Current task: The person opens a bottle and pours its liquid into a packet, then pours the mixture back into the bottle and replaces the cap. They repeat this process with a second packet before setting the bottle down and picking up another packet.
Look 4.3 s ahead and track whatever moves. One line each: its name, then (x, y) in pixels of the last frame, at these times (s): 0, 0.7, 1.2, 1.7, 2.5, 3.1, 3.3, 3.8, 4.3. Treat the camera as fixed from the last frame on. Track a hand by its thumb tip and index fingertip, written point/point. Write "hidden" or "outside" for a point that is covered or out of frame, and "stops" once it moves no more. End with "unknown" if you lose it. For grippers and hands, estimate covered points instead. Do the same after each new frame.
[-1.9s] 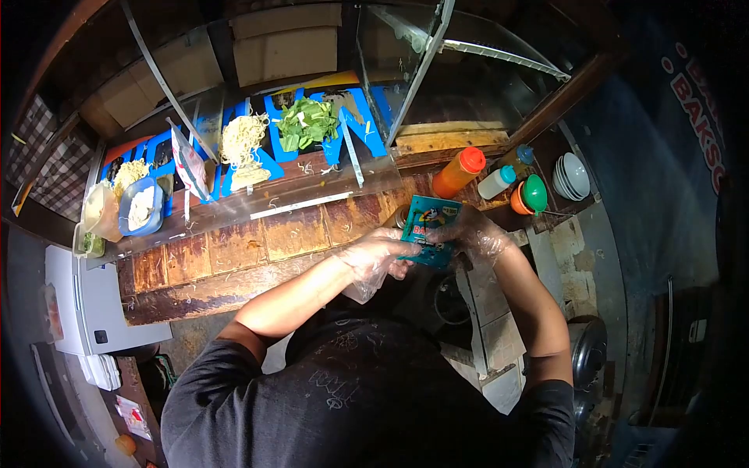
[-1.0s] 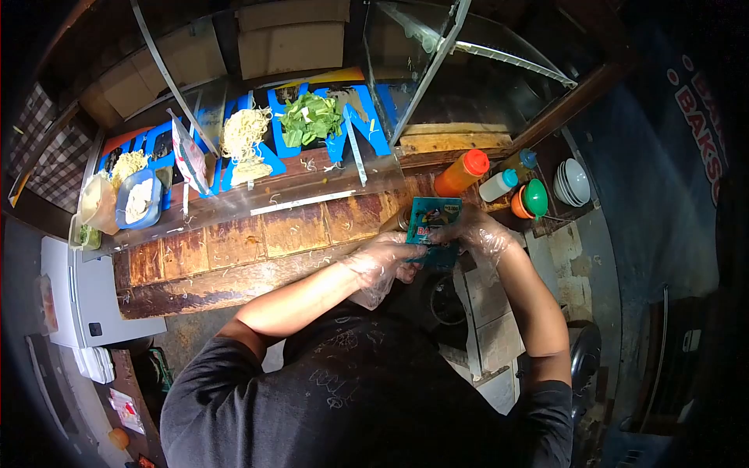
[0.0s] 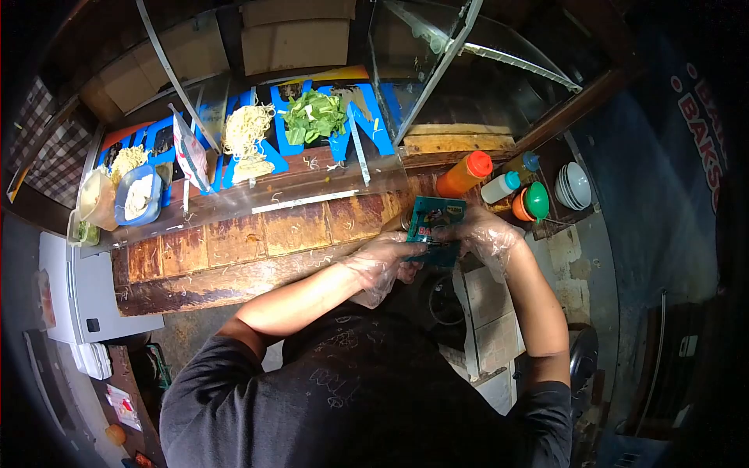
right hand: (439, 239)/(443, 195) (438, 235)/(433, 222) (443, 223)/(438, 223) stops

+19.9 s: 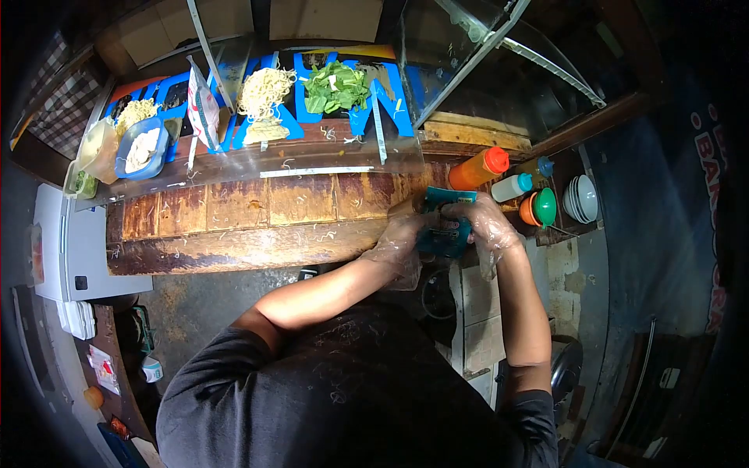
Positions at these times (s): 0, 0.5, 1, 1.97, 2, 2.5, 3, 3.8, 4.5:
left hand: (435, 214)/(441, 218) (438, 214)/(444, 219) (438, 223)/(448, 227) (440, 238)/(449, 232) (441, 238)/(449, 231) (439, 237)/(443, 232) (440, 232)/(444, 223) (439, 227)/(444, 219) (440, 220)/(441, 206)

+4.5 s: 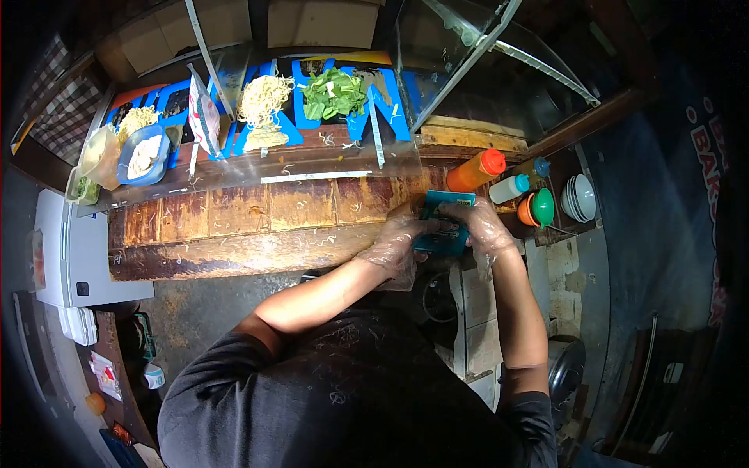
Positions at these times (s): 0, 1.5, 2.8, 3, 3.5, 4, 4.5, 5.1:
left hand: (438, 222)/(439, 208) (439, 228)/(440, 217) (400, 240)/(402, 224) (400, 238)/(401, 221) (398, 235)/(402, 220) (405, 234)/(409, 225) stops
right hand: (445, 208)/(436, 205) (448, 206)/(441, 208) (451, 238)/(445, 224) (459, 230)/(457, 216) (469, 225)/(467, 217) (481, 206)/(471, 208) (477, 202)/(469, 203) (471, 202)/(467, 203)

